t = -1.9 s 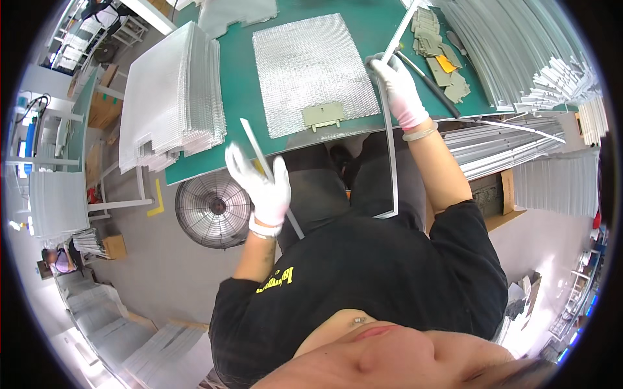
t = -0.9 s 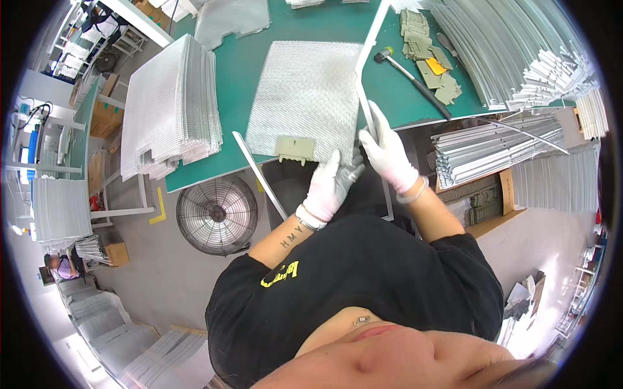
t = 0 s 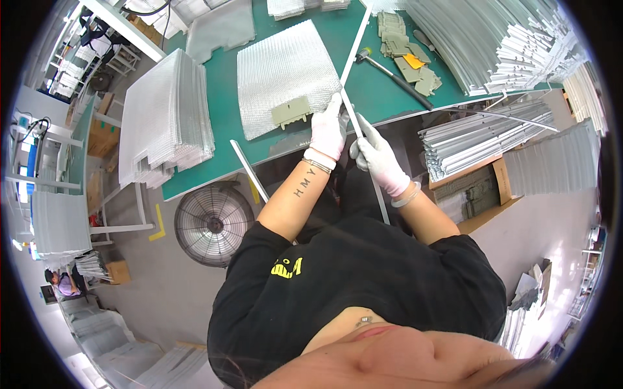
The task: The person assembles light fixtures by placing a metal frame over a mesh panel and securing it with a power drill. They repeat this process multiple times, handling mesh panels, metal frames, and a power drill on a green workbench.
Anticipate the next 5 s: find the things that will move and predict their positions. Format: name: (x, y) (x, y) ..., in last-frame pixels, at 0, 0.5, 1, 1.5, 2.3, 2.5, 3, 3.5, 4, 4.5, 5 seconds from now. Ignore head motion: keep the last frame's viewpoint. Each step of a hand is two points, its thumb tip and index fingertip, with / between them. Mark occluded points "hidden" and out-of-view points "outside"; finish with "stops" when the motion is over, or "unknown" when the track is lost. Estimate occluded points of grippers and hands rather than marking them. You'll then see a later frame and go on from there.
silver mesh panel with olive latch: (288, 79) (287, 82) (285, 67) (269, 75) outside outside outside (255, 19) (280, 67) (269, 68) (330, 184)
bent aluminum frame strip: (362, 139) (371, 137) (380, 135) (385, 136) (363, 66) (361, 67) (371, 58) (361, 63) (370, 58) (347, 49) (389, 122)
left hand: (333, 96)/(341, 93) (256, 138)/(253, 128) (255, 139)/(240, 122) (232, 188)/(200, 161) (188, 80)/(171, 63) (194, 83)/(180, 66) (234, 109)/(223, 98) (191, 84)/(180, 76) (238, 122)/(228, 109) (189, 101)/(173, 84) (282, 177)/(291, 149)
right hand: (358, 137)/(354, 116) (342, 97)/(341, 94) (362, 96)/(360, 92) (374, 113)/(366, 85) (348, 17)/(351, 8) (345, 19)/(348, 8) (347, 67)/(342, 50) (353, 23)/(372, 34) (346, 72)/(344, 57) (363, 11)/outside (434, 161)/(442, 163)

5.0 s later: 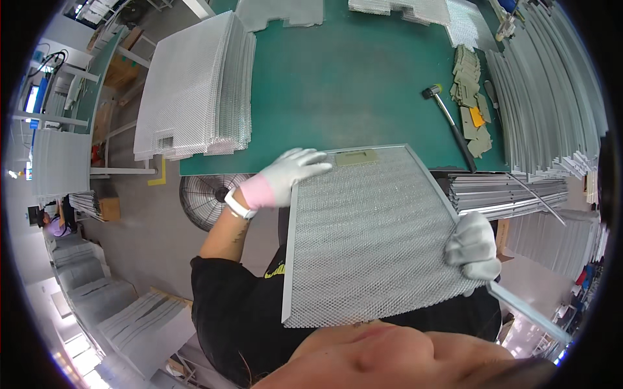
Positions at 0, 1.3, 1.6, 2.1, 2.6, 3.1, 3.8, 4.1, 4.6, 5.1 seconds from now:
silver mesh panel with olive latch: (370, 235) (397, 180) (402, 152) (371, 235) (368, 236) (374, 162) (373, 109) (374, 117) (355, 135) (339, 115)
bent aluminum frame strip: (443, 199) (468, 162) (471, 149) (440, 194) (439, 195) (456, 164) (460, 127) (467, 132) (448, 159) (449, 150)
left hand: (319, 197)/(335, 172) (260, 220)/(284, 191) (283, 193)/(274, 157) (315, 202)/(329, 176) (309, 172)/(312, 150) (268, 192)/(266, 164) (256, 81)/(247, 62) (264, 93)/(262, 73) (279, 102)/(256, 60) (282, 68)/(221, 58)
right hand: (465, 264)/(468, 259) (488, 179)/(489, 161) (514, 155)/(497, 125) (453, 267)/(462, 258) (458, 269)/(460, 263) (490, 168)/(483, 145) (498, 84)/(488, 31) (498, 98)/(482, 46) (432, 108)/(388, 69) (420, 84)/(360, 45)

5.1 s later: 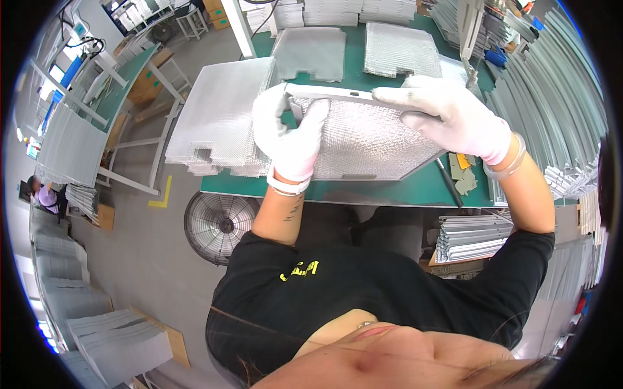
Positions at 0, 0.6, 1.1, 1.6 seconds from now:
left hand: (325, 105)/(287, 88) (303, 102)/(289, 90) stops
right hand: (413, 119)/(379, 93) (403, 111)/(380, 92) (369, 110)/(346, 91) (351, 108)/(317, 88)

